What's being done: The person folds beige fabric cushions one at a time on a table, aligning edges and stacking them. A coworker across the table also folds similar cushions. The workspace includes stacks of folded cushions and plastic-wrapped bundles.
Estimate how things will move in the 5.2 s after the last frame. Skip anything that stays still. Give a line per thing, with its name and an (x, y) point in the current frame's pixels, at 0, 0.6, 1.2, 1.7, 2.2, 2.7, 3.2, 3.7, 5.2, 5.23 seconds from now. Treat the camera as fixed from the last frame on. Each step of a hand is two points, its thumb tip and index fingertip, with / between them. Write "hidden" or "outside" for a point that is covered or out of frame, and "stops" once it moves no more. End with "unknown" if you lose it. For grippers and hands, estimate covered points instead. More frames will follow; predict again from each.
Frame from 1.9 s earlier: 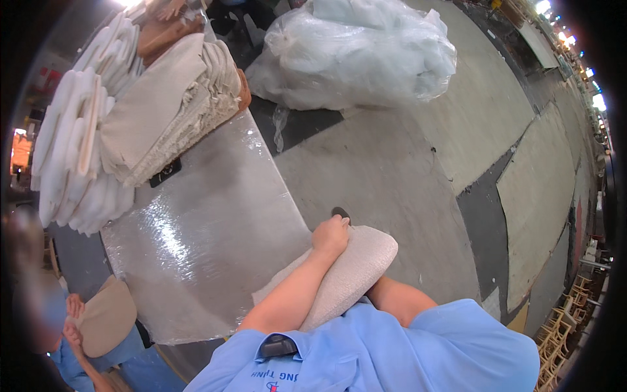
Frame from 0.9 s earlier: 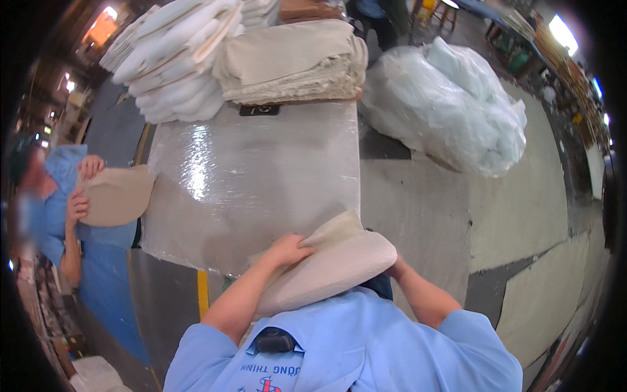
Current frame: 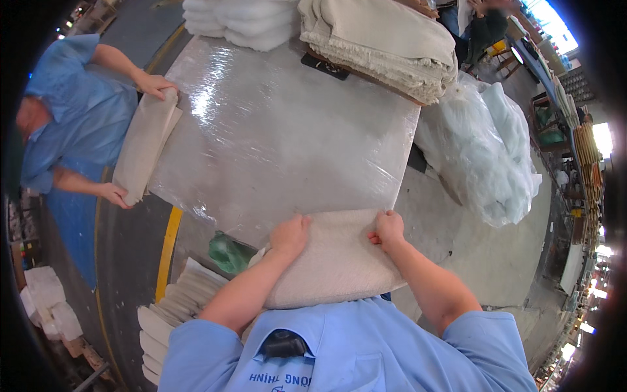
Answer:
beige fabric-covered cushion: (331, 258) (324, 260) (323, 259) (322, 257) (325, 260) (330, 263) (330, 265) (327, 259) (364, 176) (353, 173)
left hand: (309, 218)/(300, 225) (291, 228)/(280, 232) (288, 224)/(275, 232) (285, 234)/(273, 232) (312, 223)/(308, 219) (324, 213)/(314, 217) (289, 237)/(282, 236) (291, 232)/(282, 232) (356, 172)/(353, 159) (361, 174)/(361, 162)
right hand: (380, 212)/(378, 215) (376, 205)/(374, 216) (375, 205)/(374, 216) (366, 208)/(370, 211) (329, 217)/(332, 219) (330, 212)/(334, 212) (363, 220)/(360, 218) (360, 216)/(363, 209) (382, 227)/(355, 229) (377, 227)/(349, 229)

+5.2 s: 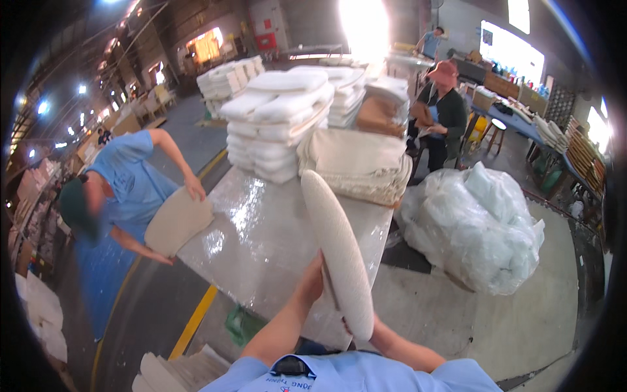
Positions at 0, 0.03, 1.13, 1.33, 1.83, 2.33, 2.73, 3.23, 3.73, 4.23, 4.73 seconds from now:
beige fabric-covered cushion: (338, 257) (329, 255) (339, 312) (337, 306) (325, 308) (325, 316) (328, 309) (323, 317) (313, 318) (315, 327) (312, 303)
left hand: (327, 250)/(330, 247) (329, 250)/(335, 248) (329, 299)/(322, 291) (331, 291)/(332, 285) (312, 291)/(309, 287) (313, 284)/(310, 284) (314, 281)/(315, 278) (299, 285)/(294, 283) (312, 285)/(305, 286) (319, 287)/(311, 292) (305, 306)/(303, 304)
right hand: (358, 295)/(339, 300) (355, 296)/(335, 301) (383, 296)/(381, 301) (364, 288)/(373, 279) (329, 287)/(334, 286) (329, 285)/(332, 285) (334, 287)/(335, 286) (343, 289)/(346, 288) (330, 291)/(341, 291) (331, 287)/(337, 291) (321, 300)/(322, 288)

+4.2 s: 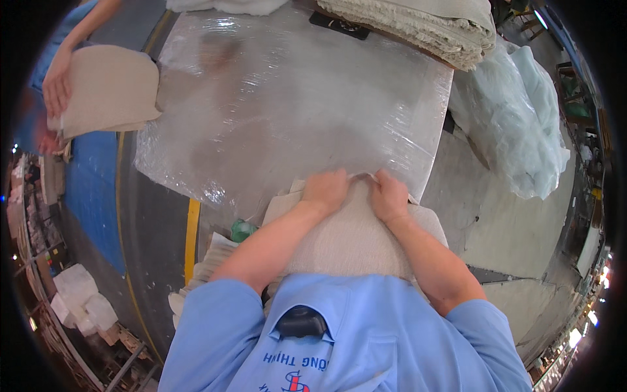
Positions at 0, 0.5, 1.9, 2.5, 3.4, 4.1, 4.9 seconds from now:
beige fabric-covered cushion: (351, 238) (353, 220) (358, 230) (361, 208) (376, 171) (402, 183) (392, 170)
left hand: (353, 178)/(339, 181) (342, 224)/(335, 212) (295, 214)/(286, 190) (269, 180)/(263, 173) (269, 230)/(304, 193) (373, 221)/(360, 163) (431, 88)/(438, 81)
right hand: (369, 178)/(375, 181) (370, 223)/(366, 197) (406, 206)/(422, 210) (442, 171)/(441, 165) (478, 120)/(454, 109) (454, 121)/(464, 106) (455, 112)/(459, 102)

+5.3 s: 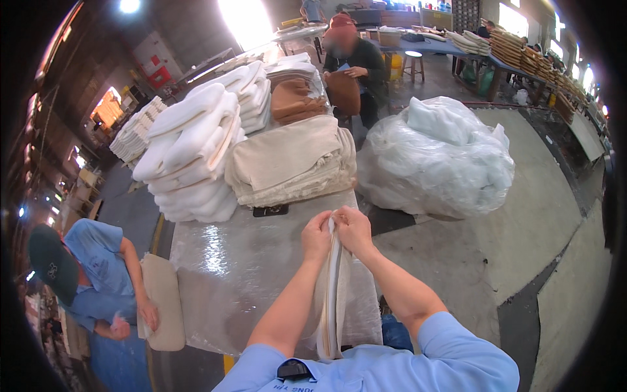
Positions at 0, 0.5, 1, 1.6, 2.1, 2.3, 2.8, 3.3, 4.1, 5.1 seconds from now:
beige fabric-covered cushion: (331, 289) (332, 283) (332, 283) (325, 283) (318, 282) (321, 281) (307, 282) (315, 275) (328, 282) (323, 283)
left hand: (326, 219)/(329, 211) (315, 219)/(318, 211) (321, 221)/(324, 213) (310, 226)/(311, 222) (266, 273)/(262, 264) (275, 332)/(289, 331) (224, 307)/(237, 299) (275, 196)/(283, 196) (273, 224)/(289, 214) (286, 227)/(292, 222)
right hand: (336, 217)/(337, 216) (328, 218)/(331, 218) (319, 221)/(326, 229) (316, 224)/(319, 231) (315, 204)/(312, 216) (319, 200)/(316, 213) (364, 247)/(362, 250) (346, 333)/(351, 326) (293, 222)/(289, 212) (293, 219)/(294, 221)

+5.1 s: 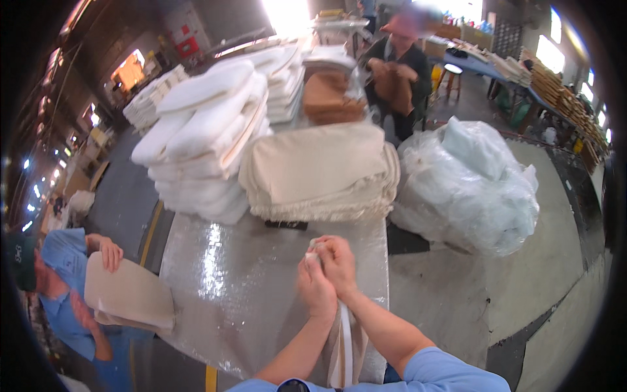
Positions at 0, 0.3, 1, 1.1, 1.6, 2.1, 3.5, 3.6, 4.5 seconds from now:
beige fabric-covered cushion: (341, 328) (344, 326) (339, 310) (340, 310) (338, 309) (340, 306) (334, 303) (335, 300) (337, 289)
left hand: (310, 258)/(316, 250) (317, 267)/(323, 259) (288, 237)/(298, 233) (300, 229)/(310, 226) (311, 223)/(321, 217) (327, 253)/(320, 237) (362, 219)/(366, 207) (371, 238)/(373, 225) (320, 217)/(333, 219)
right hand: (319, 248)/(320, 251) (328, 254)/(327, 261) (334, 201)/(322, 206) (324, 197)/(312, 204) (327, 214)/(311, 207) (328, 239)/(324, 232) (318, 258)/(315, 255) (320, 259)/(317, 256) (324, 264)/(323, 267)

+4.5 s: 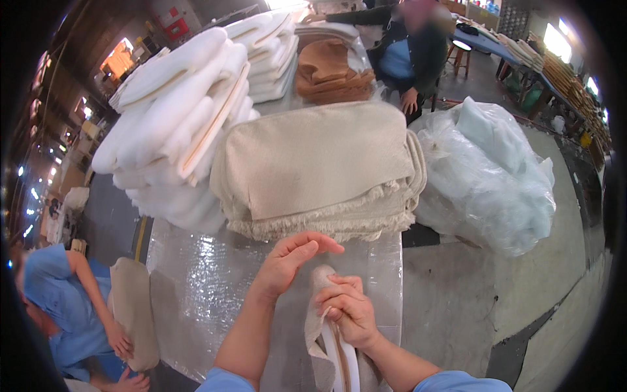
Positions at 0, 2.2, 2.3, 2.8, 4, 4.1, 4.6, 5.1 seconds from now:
left hand: (317, 244)/(335, 244) (328, 306)/(318, 274) (322, 300)/(316, 276) (331, 315)/(328, 307) (368, 250)/(389, 241) (318, 241)/(352, 229) (306, 249)/(311, 236) (311, 256)/(320, 241)
right hand: (324, 311)/(322, 311) (335, 292)/(328, 280) (333, 291)/(330, 287) (336, 301)/(336, 293) (321, 313)/(318, 309) (322, 313)/(319, 309) (331, 207)/(308, 213) (319, 248)/(305, 232)

